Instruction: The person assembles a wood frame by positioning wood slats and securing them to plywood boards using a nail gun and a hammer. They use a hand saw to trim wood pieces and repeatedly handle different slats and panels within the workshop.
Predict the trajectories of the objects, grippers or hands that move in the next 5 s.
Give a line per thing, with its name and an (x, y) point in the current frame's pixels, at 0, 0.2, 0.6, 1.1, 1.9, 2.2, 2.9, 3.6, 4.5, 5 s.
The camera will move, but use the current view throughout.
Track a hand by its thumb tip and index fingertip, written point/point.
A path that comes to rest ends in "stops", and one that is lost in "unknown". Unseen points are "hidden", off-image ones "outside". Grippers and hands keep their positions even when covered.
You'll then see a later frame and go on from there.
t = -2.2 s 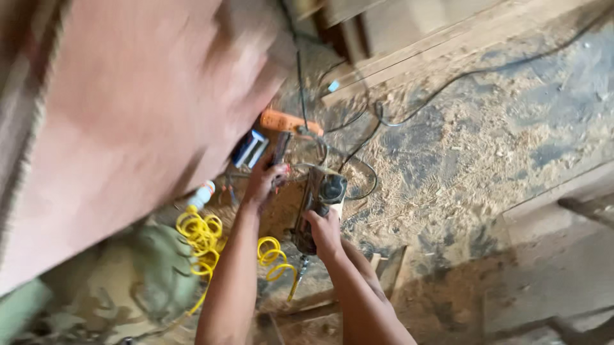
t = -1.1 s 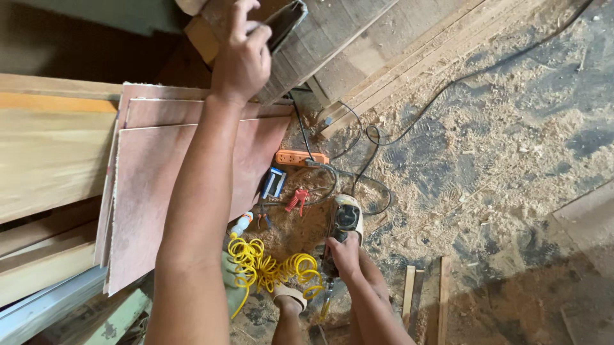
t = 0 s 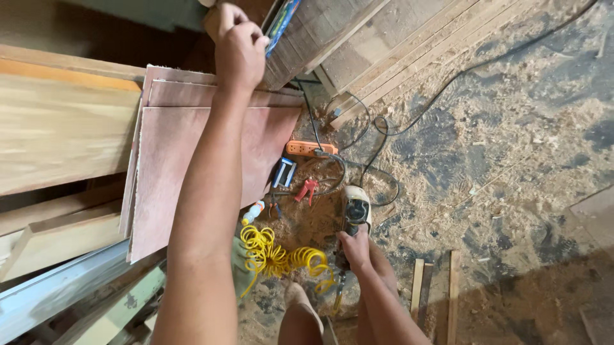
pneumatic nail gun: (353, 223) (353, 234) (349, 252) (368, 267) hidden hidden hidden hidden outside outside
blue box of nails: (281, 26) (292, 50) (292, 50) (292, 50) (292, 50) (292, 50) (292, 50) hidden hidden hidden
gray strip of nails: hidden (273, 33) (272, 45) (262, 96) hidden hidden hidden hidden hidden hidden
left hand: (263, 40)/(254, 42) (261, 51)/(255, 52) (261, 48)/(261, 46) (255, 117)/(252, 115) unknown
right hand: (338, 233)/(344, 226) (338, 245)/(346, 237) (336, 262)/(343, 256) (353, 278)/(354, 278) unknown

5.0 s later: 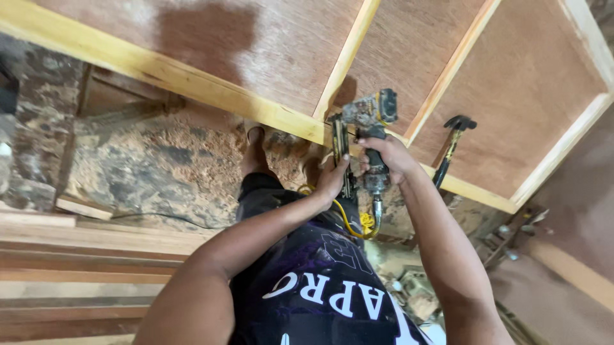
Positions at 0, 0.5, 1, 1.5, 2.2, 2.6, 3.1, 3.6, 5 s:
pneumatic nail gun: (365, 127) (359, 117) (353, 116) (354, 105) (357, 111) (358, 113) (359, 113) (360, 115) (344, 99)
left hand: (344, 155)/(350, 158) (340, 148)/(344, 148) (339, 143)/(347, 142) (334, 138)/(337, 143) (336, 141)/(341, 143) (336, 142)/(335, 147) (331, 135)/(317, 137) (330, 137)/(317, 140) (341, 131)/(348, 133)
right hand: (362, 143)/(364, 148) (351, 133)/(355, 135) (348, 133)/(350, 135) (350, 131)/(350, 133) (352, 133)/(352, 134) (357, 135)/(352, 134) (360, 130)/(356, 131) (361, 132)/(354, 131) (330, 113)/(336, 123)

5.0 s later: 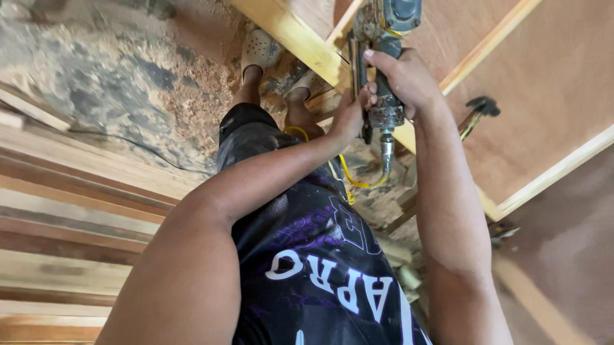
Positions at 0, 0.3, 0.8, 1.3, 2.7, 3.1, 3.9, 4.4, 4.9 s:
pneumatic nail gun: (384, 46) (378, 42) (374, 35) (367, 47) (442, 178) (454, 141) (450, 131) (435, 128) (438, 129)
left hand: (367, 88)/(373, 92) (375, 84)/(383, 87) (372, 80)/(380, 86) (369, 76)/(381, 89) (428, 93)/(425, 87) (431, 89)/(427, 76) (427, 106)/(425, 103) (404, 155)/(390, 156) (407, 153)/(395, 149)
right hand: (370, 53)/(371, 70) (362, 50)/(368, 67) (356, 38)/(361, 59) (338, 9)/(354, 46) (439, 185)/(433, 185) (448, 156)/(442, 152) (442, 146)/(434, 144) (444, 140)/(438, 140) (444, 141)/(441, 144)

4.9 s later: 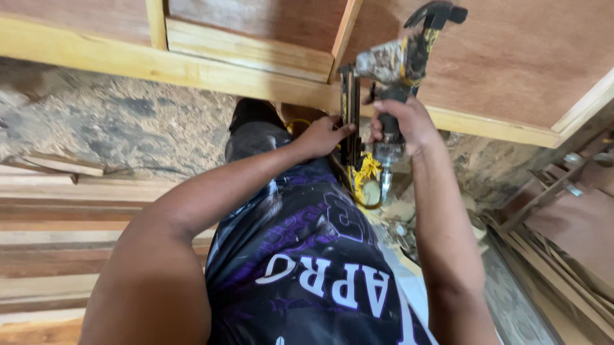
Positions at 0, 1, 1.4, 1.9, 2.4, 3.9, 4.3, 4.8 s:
pneumatic nail gun: (382, 84) (371, 86) (371, 87) (301, 82) (312, 80) (382, 85) (400, 75) (402, 67)
left hand: (354, 127)/(348, 123) (334, 115)/(322, 116) (335, 119)/(323, 116) (295, 101)/(304, 105) (295, 101)/(301, 105) (347, 126)/(341, 118) (363, 120)/(354, 113) (364, 121)/(354, 118)
right hand: (377, 106)/(378, 109) (366, 107)/(361, 105) (367, 107)/(359, 101) (318, 116)/(343, 98) (327, 115)/(350, 109) (382, 111)/(379, 106) (408, 90)/(395, 86) (410, 86)/(406, 88)

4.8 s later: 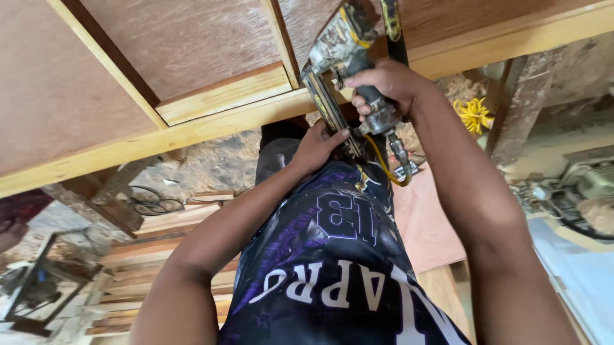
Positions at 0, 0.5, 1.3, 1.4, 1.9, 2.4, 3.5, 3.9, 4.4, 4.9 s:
pneumatic nail gun: (347, 65) (338, 62) (381, 93) (379, 115) (379, 147) (390, 162) (415, 170) (404, 168) (388, 120) (347, 102)
black and yellow claw hammer: (391, 24) (391, 24) (391, 24) (391, 24) (391, 24) (391, 24) (77, 85) (77, 123) (94, 134) hidden
left hand: (345, 134)/(341, 133) (347, 129)/(346, 132) (326, 139)/(320, 120) (310, 140)/(300, 106) (299, 135)/(285, 102) (290, 134)/(279, 106) (134, 74)/(116, 66) (132, 107)/(120, 103) (115, 114)/(106, 119) (250, 111)/(247, 107)
right hand: (348, 86)/(351, 87) (344, 77)/(350, 83) (385, 120)/(385, 114) (380, 137)/(380, 130) (376, 164)/(378, 164) (389, 173)/(387, 171) (412, 165)/(411, 165) (395, 166)/(396, 167) (375, 126)/(380, 128) (336, 110)/(346, 101)

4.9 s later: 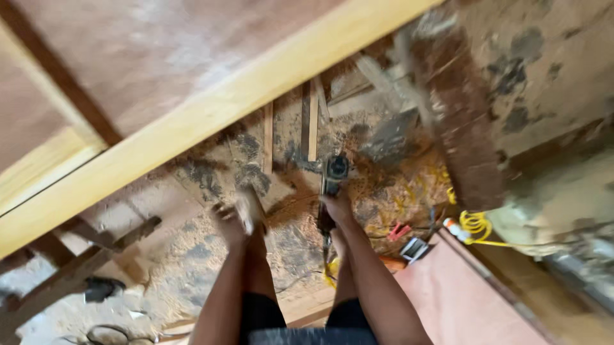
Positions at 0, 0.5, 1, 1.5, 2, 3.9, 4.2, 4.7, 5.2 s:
pneumatic nail gun: (333, 184) (347, 209) (357, 204) (362, 206) (341, 251) (518, 68) (568, 79) outside outside
reddish-brown wood slat: (269, 137) (266, 92) (299, 85) (298, 117) (268, 238) outside stops
pale wood slat: (313, 123) (313, 123) (319, 109) (296, 138) (284, 162) outside outside outside outside
left hand: (223, 208)/(220, 203) (275, 157)/(260, 153) (320, 147)/(297, 136) (305, 174)/(297, 160) outside/(209, 298) (46, 70)/(33, 61) outside outside outside
right hand: (322, 194)/(331, 182) (334, 227)/(339, 227) (341, 218)/(347, 221) (352, 223)/(354, 223) (327, 256)/(330, 249) (465, 93)/(450, 109) (498, 116)/(480, 124) (561, 116)/(557, 124) (555, 102)/(553, 109)

